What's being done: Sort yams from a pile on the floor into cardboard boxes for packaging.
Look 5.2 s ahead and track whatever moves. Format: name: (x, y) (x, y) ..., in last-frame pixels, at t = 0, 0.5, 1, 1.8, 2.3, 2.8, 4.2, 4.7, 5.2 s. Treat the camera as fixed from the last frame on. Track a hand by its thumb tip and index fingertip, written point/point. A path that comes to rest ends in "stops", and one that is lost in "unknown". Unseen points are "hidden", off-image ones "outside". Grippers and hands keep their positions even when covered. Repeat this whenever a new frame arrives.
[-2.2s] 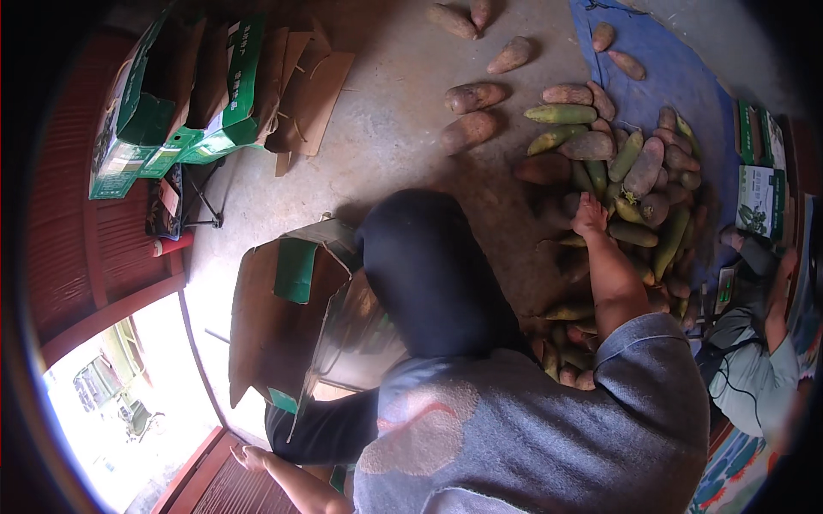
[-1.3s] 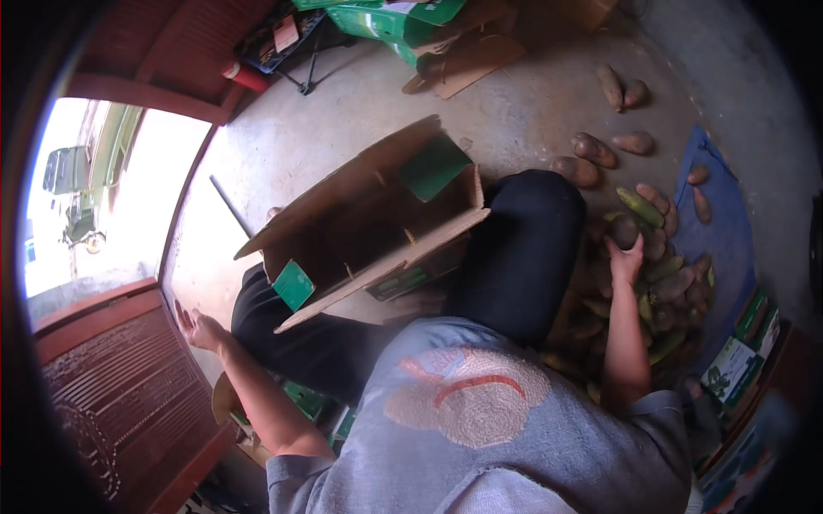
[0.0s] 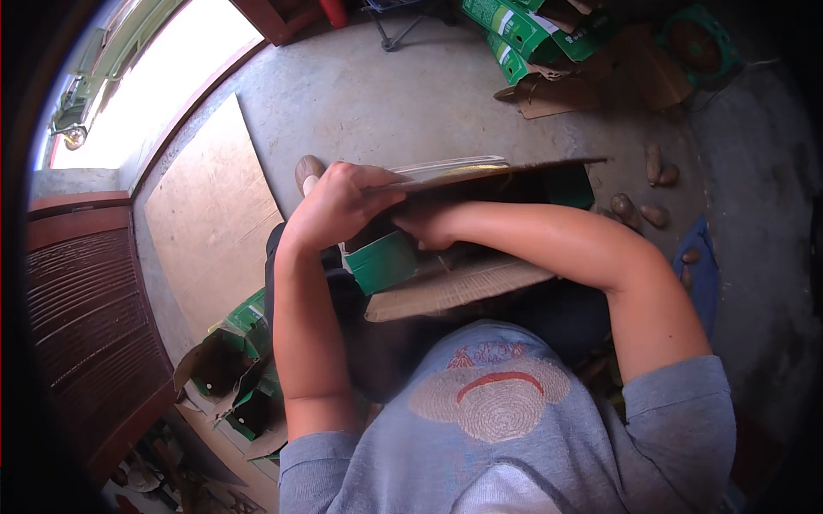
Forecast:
brown yam: hidden hidden (580, 303) (577, 238) (569, 267) (629, 285) hidden hidden hidden
left hand: (398, 198)/(402, 184) (373, 170)/(372, 137) (255, 193)/(251, 172) (206, 240)/(203, 215) (215, 235)/(211, 210) (226, 223)/(214, 203) (408, 205)/(416, 184) (294, 166)/(288, 132) (216, 226)/(208, 205)
right hand: (418, 237)/(393, 216) (664, 277)/(670, 272) (584, 303)/(587, 301) (579, 235)/(580, 225) (567, 266)/(571, 261) (643, 279)/(647, 274) (493, 245)/(469, 222) (673, 275)/(679, 271) (601, 316)/(606, 316)

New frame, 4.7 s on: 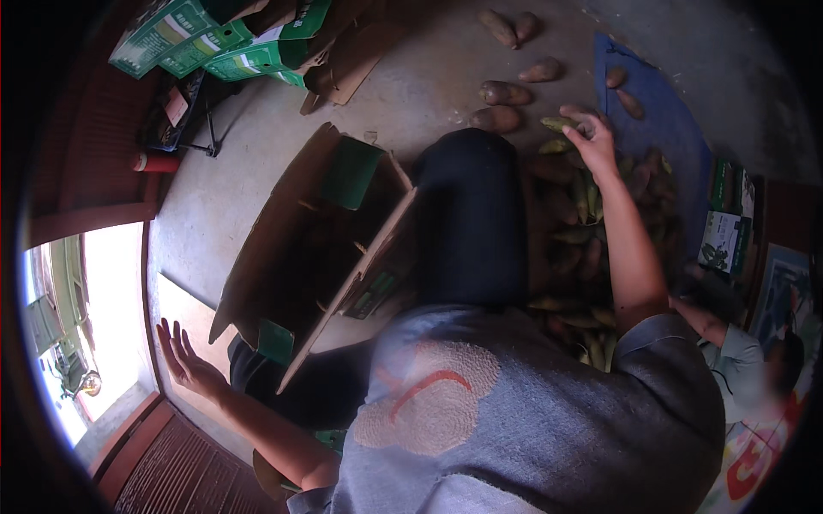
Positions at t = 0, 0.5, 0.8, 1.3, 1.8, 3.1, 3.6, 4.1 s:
large tapered brown yam: (554, 204) (554, 204) (556, 202) (555, 213) (539, 211) (259, 258) (324, 230) hidden
left hand: (171, 343)/(159, 324) (186, 386)/(176, 378) (193, 387)/(183, 380) (197, 392)/(186, 382) (197, 390)/(185, 381) (220, 309)/(216, 301) (219, 319)/(216, 310) (232, 314)/(227, 306)
right hand: (565, 128)/(573, 116) (554, 208)/(561, 203) (555, 205)/(566, 188) (556, 221)/(557, 196) (536, 221)/(533, 202) (305, 292)/(210, 205) (339, 243)/(304, 229) (360, 206)/(322, 178)

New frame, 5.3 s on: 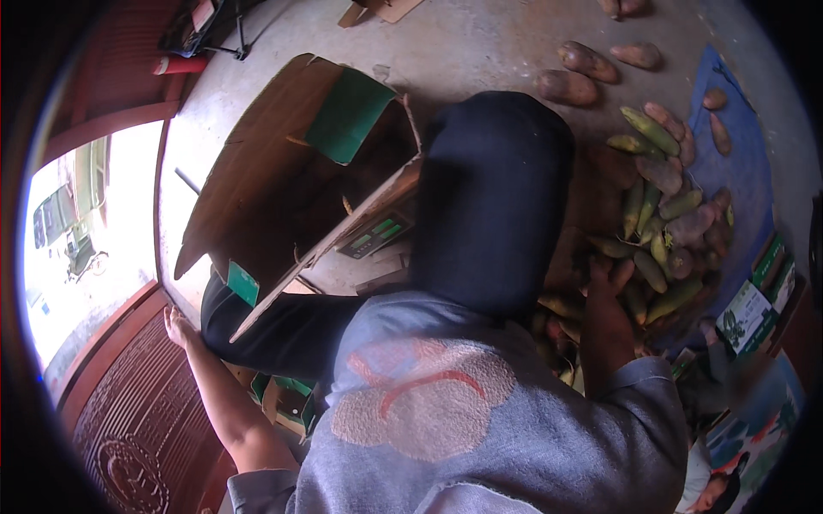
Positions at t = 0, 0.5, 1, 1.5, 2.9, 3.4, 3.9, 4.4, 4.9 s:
reddish brown yam: (588, 267) (575, 261) (584, 253) (622, 133) hidden hidden hidden hidden hidden
oval reddish brown yam: (612, 164) (612, 164) (612, 164) (612, 164) (612, 164) (612, 164) (612, 164) (609, 170) (581, 209)
left hand: (171, 306)/(165, 302) (178, 301)/(172, 298) (178, 302)/(173, 299) (169, 307)/(159, 304) (179, 266)/(179, 257) (146, 279)/(149, 259) (179, 297)/(175, 286) (180, 301)/(177, 291) (182, 301)/(179, 292)
right hand: (603, 257)/(627, 256) (566, 238)/(587, 241) (558, 221)/(579, 218) (603, 138)/(620, 130) (237, 168)/(214, 105) (638, 183)/(646, 173) (605, 168)/(626, 160) (604, 183)/(621, 157) (570, 230)/(588, 195)

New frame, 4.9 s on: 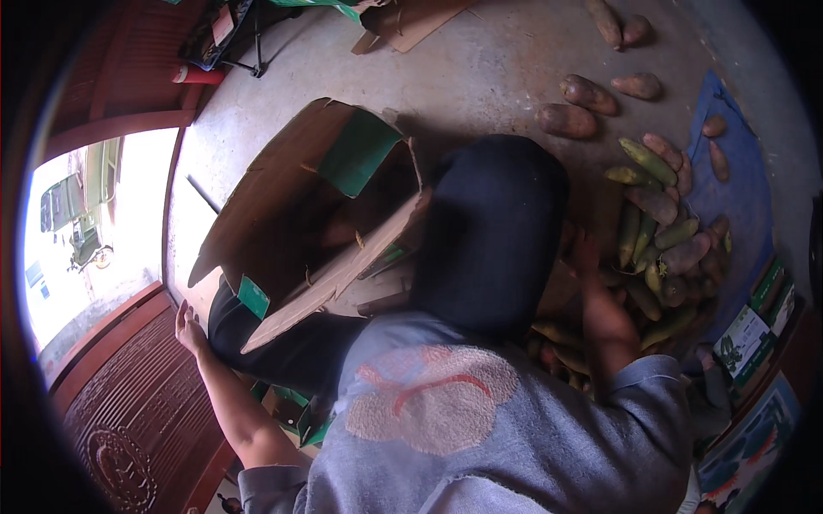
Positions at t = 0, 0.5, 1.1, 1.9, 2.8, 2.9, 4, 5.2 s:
oval reddish brown yam: (574, 239) (597, 227) (155, 346) hidden hidden hidden hidden hidden
left hand: (186, 307)/(184, 298) (182, 304)/(177, 294) (202, 278)/(198, 265) (207, 274)/(205, 264) (149, 310)/(157, 286) (154, 309)/(161, 287) (180, 299)/(181, 292) (187, 297)/(187, 290)
right hand: (563, 258)/(582, 225) (564, 230)/(578, 203) (297, 279)/(229, 217) (264, 261)/(240, 239) (582, 206)/(582, 192) (596, 203)/(595, 189) (557, 147)/(564, 133) (578, 187)/(581, 174)

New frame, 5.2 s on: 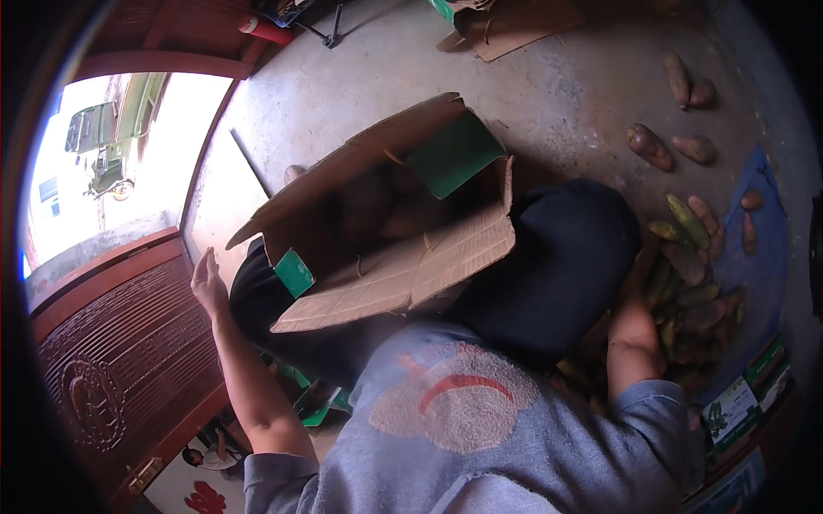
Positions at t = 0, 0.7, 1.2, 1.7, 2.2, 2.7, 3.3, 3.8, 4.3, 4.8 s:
plump pinkish brown yam: hidden (614, 233) (293, 260) hidden hidden hidden hidden hidden hidden hidden
left hand: (202, 253)/(203, 245) (223, 240)/(222, 211) (238, 233)/(238, 223) (239, 238)/(238, 225) (174, 242)/(192, 208) (226, 311)/(209, 285) (264, 348)/(263, 327) (263, 336)/(264, 320) (269, 334)/(268, 317) (273, 336)/(275, 319)
right hand: (611, 232)/(617, 220) (635, 224)/(695, 155) (374, 247)/(363, 193) (280, 238)/(274, 185) (703, 159)/(703, 135) (372, 287)/(359, 230) (273, 336)/(262, 294) (273, 346)/(260, 310) (274, 347)/(260, 316) (272, 345)/(263, 300)

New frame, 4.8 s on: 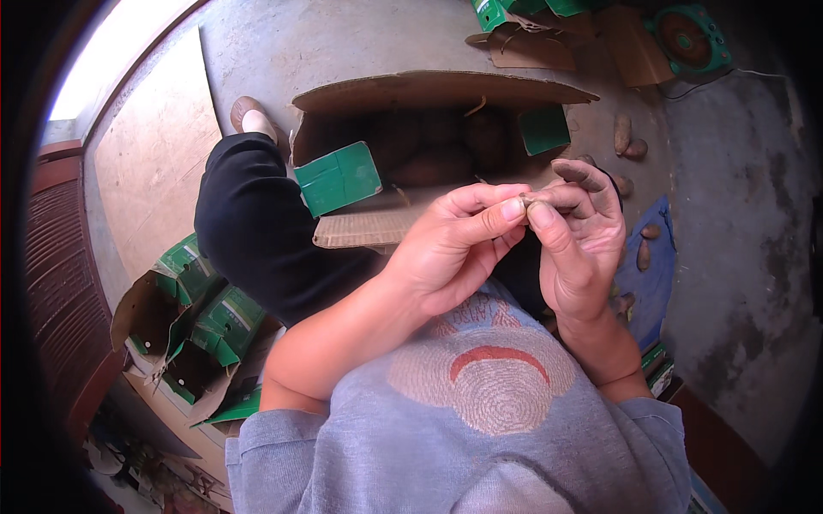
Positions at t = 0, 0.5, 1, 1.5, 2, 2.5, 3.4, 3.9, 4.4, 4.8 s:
left hand: (504, 207)/(520, 186) (522, 199)/(536, 175) (522, 195)/(542, 177) (507, 193)/(527, 180) (500, 194)/(520, 183) (496, 191)/(517, 180) (486, 194)/(502, 184) (476, 181)/(496, 168) (501, 184)/(506, 150) (527, 178)/(541, 154)
right hand: (540, 209)/(557, 155) (554, 197)/(592, 153) (564, 204)/(613, 156) (552, 203)/(594, 143) (545, 201)/(580, 139) (539, 200)/(581, 138) (535, 193)/(560, 127) (546, 180)/(549, 125) (563, 180)/(564, 130) (568, 184)/(577, 137)

